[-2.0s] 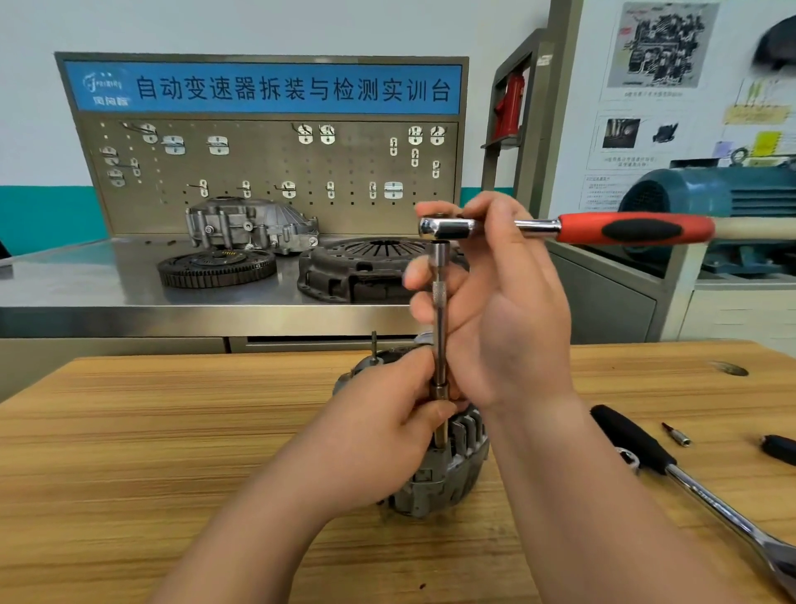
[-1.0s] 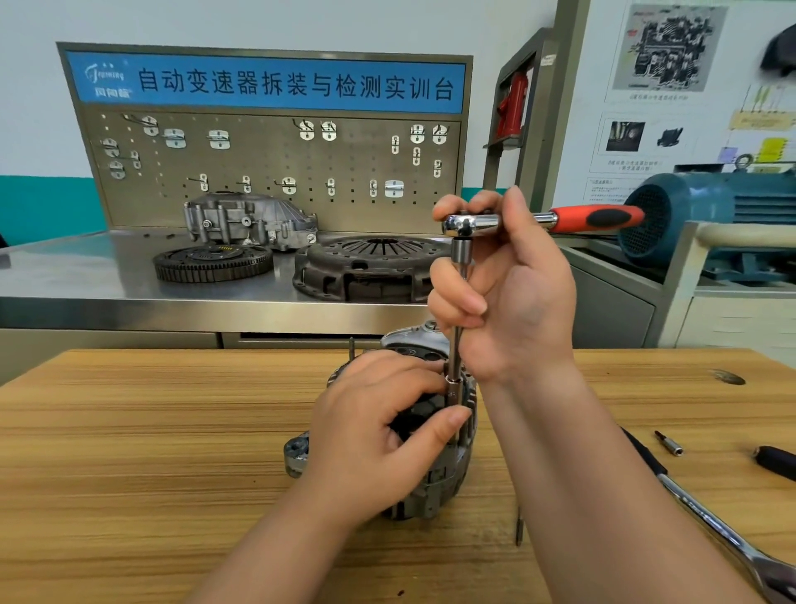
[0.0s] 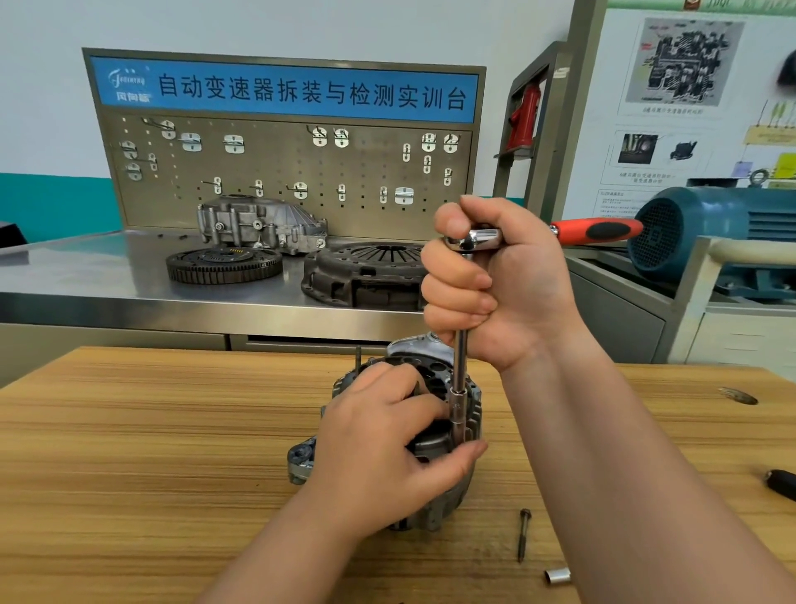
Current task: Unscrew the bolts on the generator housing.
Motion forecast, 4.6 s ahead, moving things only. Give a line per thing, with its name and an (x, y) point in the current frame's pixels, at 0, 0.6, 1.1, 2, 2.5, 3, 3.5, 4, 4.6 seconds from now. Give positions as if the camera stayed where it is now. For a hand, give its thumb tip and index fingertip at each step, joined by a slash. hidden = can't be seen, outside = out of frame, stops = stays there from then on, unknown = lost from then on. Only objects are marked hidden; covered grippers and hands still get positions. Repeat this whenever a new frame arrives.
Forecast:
red-handled ratchet wrench with extension and socket: (504, 237) (473, 240) (499, 228) (550, 246) (560, 259) (552, 267) (565, 263) (547, 248) (558, 252)
left hand: (486, 434)/(447, 423) (470, 440)/(426, 431) (463, 420)/(442, 432) (481, 433)/(453, 444) (481, 439)/(452, 453) (479, 437)/(450, 450) (472, 426)/(458, 439) (473, 432)/(427, 446) (473, 431)/(438, 445)
right hand: (454, 204)/(464, 234) (396, 238)/(389, 256) (464, 208)/(416, 234) (513, 221)/(478, 184) (497, 223)/(493, 175) (483, 224)/(473, 188) (492, 240)/(506, 181) (498, 224)/(477, 178) (490, 230)/(482, 171)

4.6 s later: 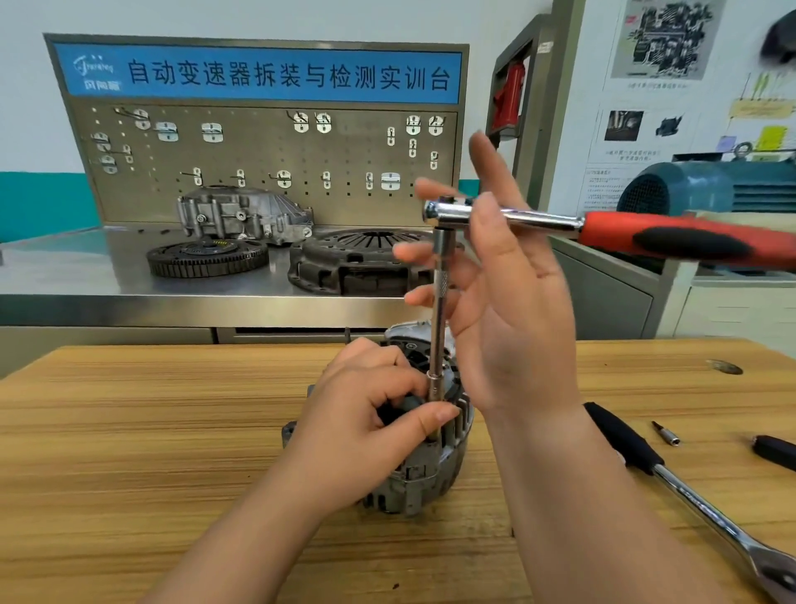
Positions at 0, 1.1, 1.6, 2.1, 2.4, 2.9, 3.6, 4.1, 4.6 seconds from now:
red-handled ratchet wrench with extension and socket: (541, 220) (538, 221) (526, 215) (528, 216) (517, 214) (527, 215) (506, 205) stops
left hand: (461, 410)/(425, 425) (462, 411)/(409, 423) (462, 411)/(414, 428) (463, 413)/(419, 427) (466, 410)/(423, 427) (462, 406)/(419, 422) (460, 405)/(418, 427) (458, 400)/(415, 422) (459, 399)/(415, 431)
right hand: (470, 199)/(459, 135) (463, 185)/(446, 132) (464, 190)/(438, 136) (485, 188)/(455, 135) (513, 187)/(435, 153) (480, 189)/(435, 144) (496, 181)/(426, 148) (503, 182)/(424, 156) (503, 180)/(431, 159)

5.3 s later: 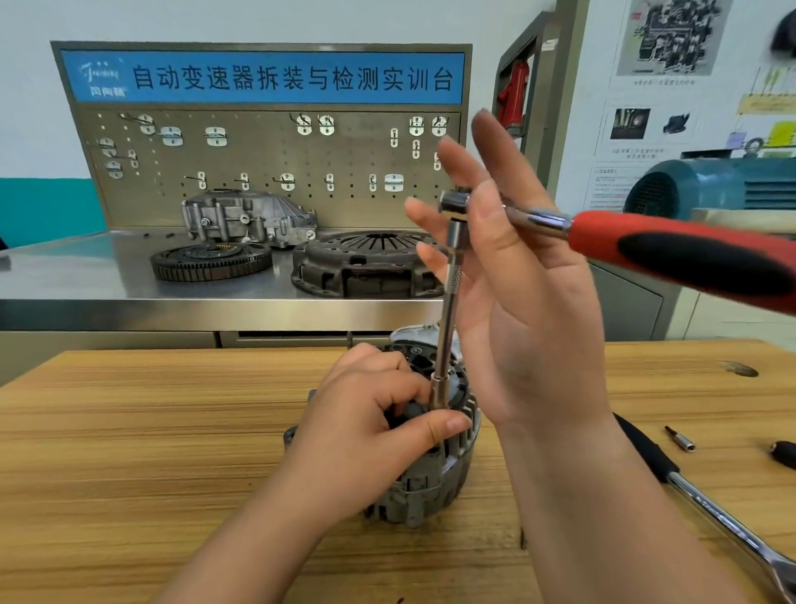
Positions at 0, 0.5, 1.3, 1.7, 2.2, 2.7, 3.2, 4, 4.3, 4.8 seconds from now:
red-handled ratchet wrench with extension and socket: (547, 222) (546, 216) (548, 220) (550, 217) (552, 216) (552, 214) (547, 211) (542, 212) (528, 197) (547, 208)
left hand: (472, 423)/(413, 439) (473, 422)/(412, 436) (471, 426)/(408, 437) (470, 417)/(416, 435) (475, 416)/(420, 437) (474, 418)/(418, 441) (467, 410)/(420, 438) (473, 419)/(427, 443) (473, 422)/(424, 442) (471, 418)/(430, 436)
right hand: (471, 191)/(465, 126) (475, 191)/(458, 136) (475, 191)/(476, 125) (471, 193)/(472, 124) (475, 191)/(473, 127) (491, 184)/(481, 126) (495, 177)/(455, 134) (473, 186)/(463, 120) (495, 174)/(433, 141) (490, 184)/(472, 130)

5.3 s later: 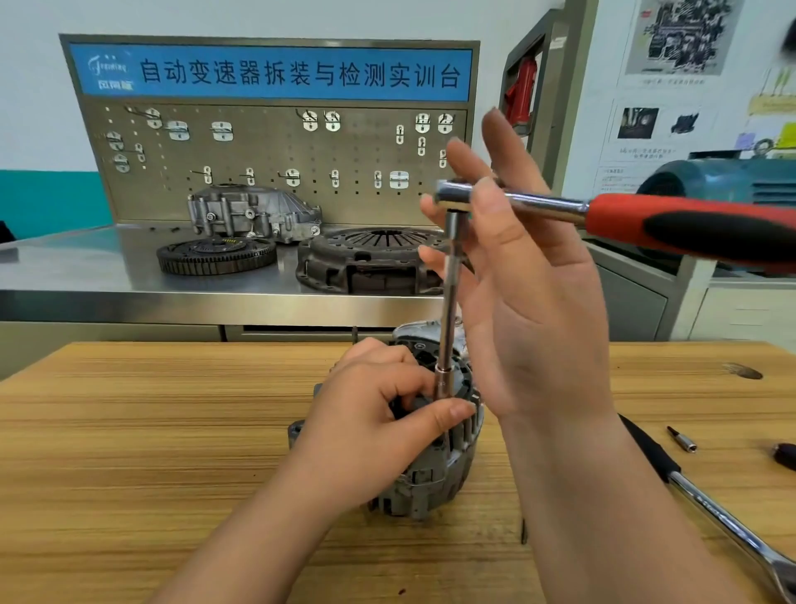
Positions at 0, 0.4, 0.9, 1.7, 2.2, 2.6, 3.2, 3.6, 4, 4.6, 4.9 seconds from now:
red-handled ratchet wrench with extension and socket: (547, 207) (554, 203) (555, 209) (557, 210) (543, 207) (554, 208) (554, 204) (558, 201) (558, 204) (533, 198) (568, 204)
left hand: (479, 409)/(425, 430) (477, 409)/(436, 434) (481, 407)/(433, 432) (482, 413)/(422, 430) (488, 414)/(443, 432) (486, 411)/(420, 427) (482, 409)/(460, 435) (478, 408)/(444, 430) (480, 404)/(420, 422) (473, 408)/(450, 434) (491, 411)/(449, 432)
right hand: (469, 191)/(471, 128) (490, 182)/(480, 118) (483, 182)/(479, 111) (477, 184)/(475, 119) (474, 189)/(484, 117) (475, 189)/(485, 115) (543, 164)/(462, 141) (521, 161)/(466, 129) (500, 168)/(485, 114) (548, 173)/(468, 132) (508, 165)/(493, 106)

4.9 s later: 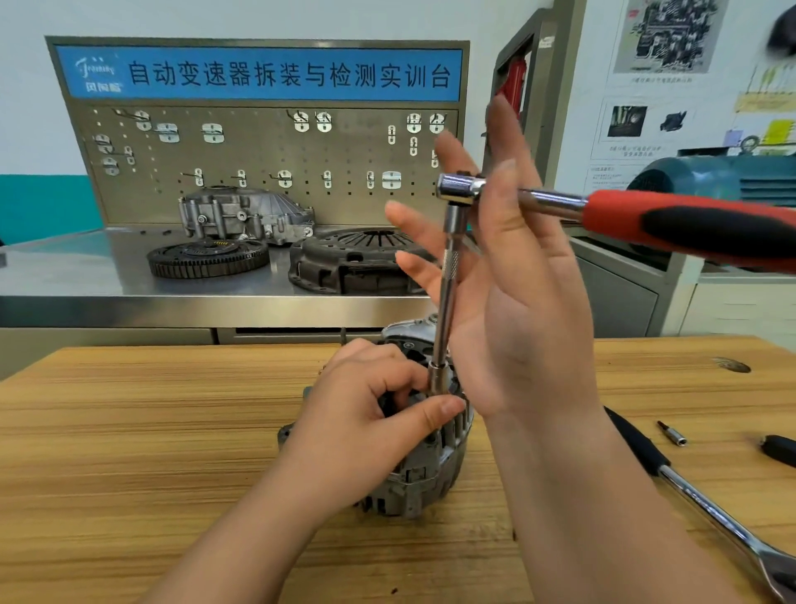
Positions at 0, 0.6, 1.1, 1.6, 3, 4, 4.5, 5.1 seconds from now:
red-handled ratchet wrench with extension and socket: (547, 202) (519, 195) (510, 194) (518, 191) (523, 149) (471, 72) (445, 74) (418, 82)
long dark housing bolt: hidden hidden hidden hidden hidden (282, 461) (530, 504) (528, 526)
left hand: (478, 409)/(436, 430) (465, 408)/(453, 437) (458, 401)/(448, 429) (465, 405)/(457, 428) (438, 354)/(449, 362) (392, 321)/(416, 318) (387, 323)/(418, 316) (380, 324)/(409, 319)
right hand: (487, 164)/(472, 105) (534, 172)/(441, 151) (514, 176)/(442, 159) (517, 164)/(445, 144) (494, 110)/(387, 148) (394, 406)/(415, 419) (511, 454)/(525, 466) (508, 388)/(495, 373)

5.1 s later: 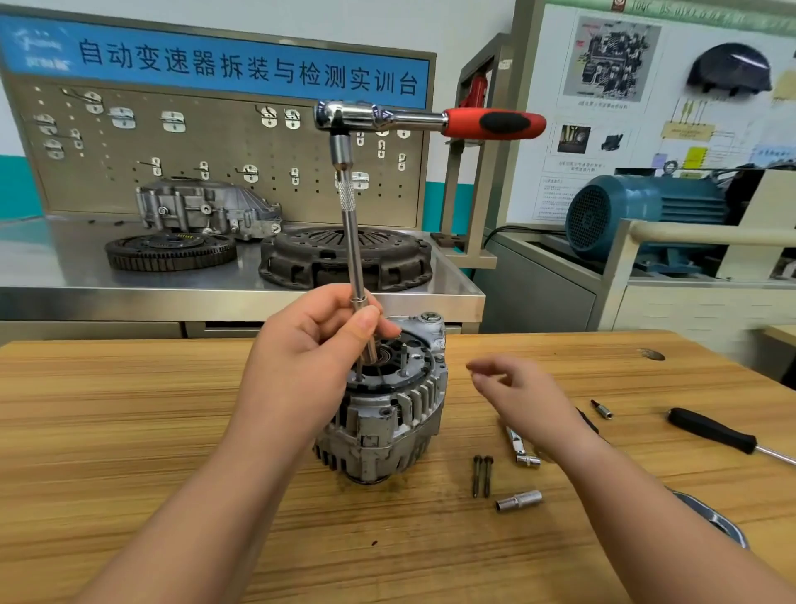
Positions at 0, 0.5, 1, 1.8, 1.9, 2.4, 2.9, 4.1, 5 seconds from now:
red-handled ratchet wrench with extension and socket: (410, 120) (473, 177) (429, 197) (456, 215) (453, 213) (491, 238) (489, 231) (534, 256) (517, 237)
grey metal generator (alternator): (379, 402) (384, 405) (398, 420) (396, 421) (393, 418) (393, 418) (396, 413) stops
left hand: (373, 308)/(398, 304) (394, 334)/(410, 330) (403, 357)/(419, 356) (402, 358)/(406, 375) (400, 360)/(403, 374) (411, 372)/(416, 385) (431, 367)/(401, 384) (418, 356)/(435, 364) (430, 356)/(432, 355)
right hand: (470, 371)/(459, 358) (443, 321)/(421, 310) (435, 367)/(428, 363) (417, 381)/(423, 353) (412, 370)/(419, 313) (419, 263)/(410, 187) (445, 200)/(412, 210) (499, 207)/(472, 201) (487, 183)/(447, 191)

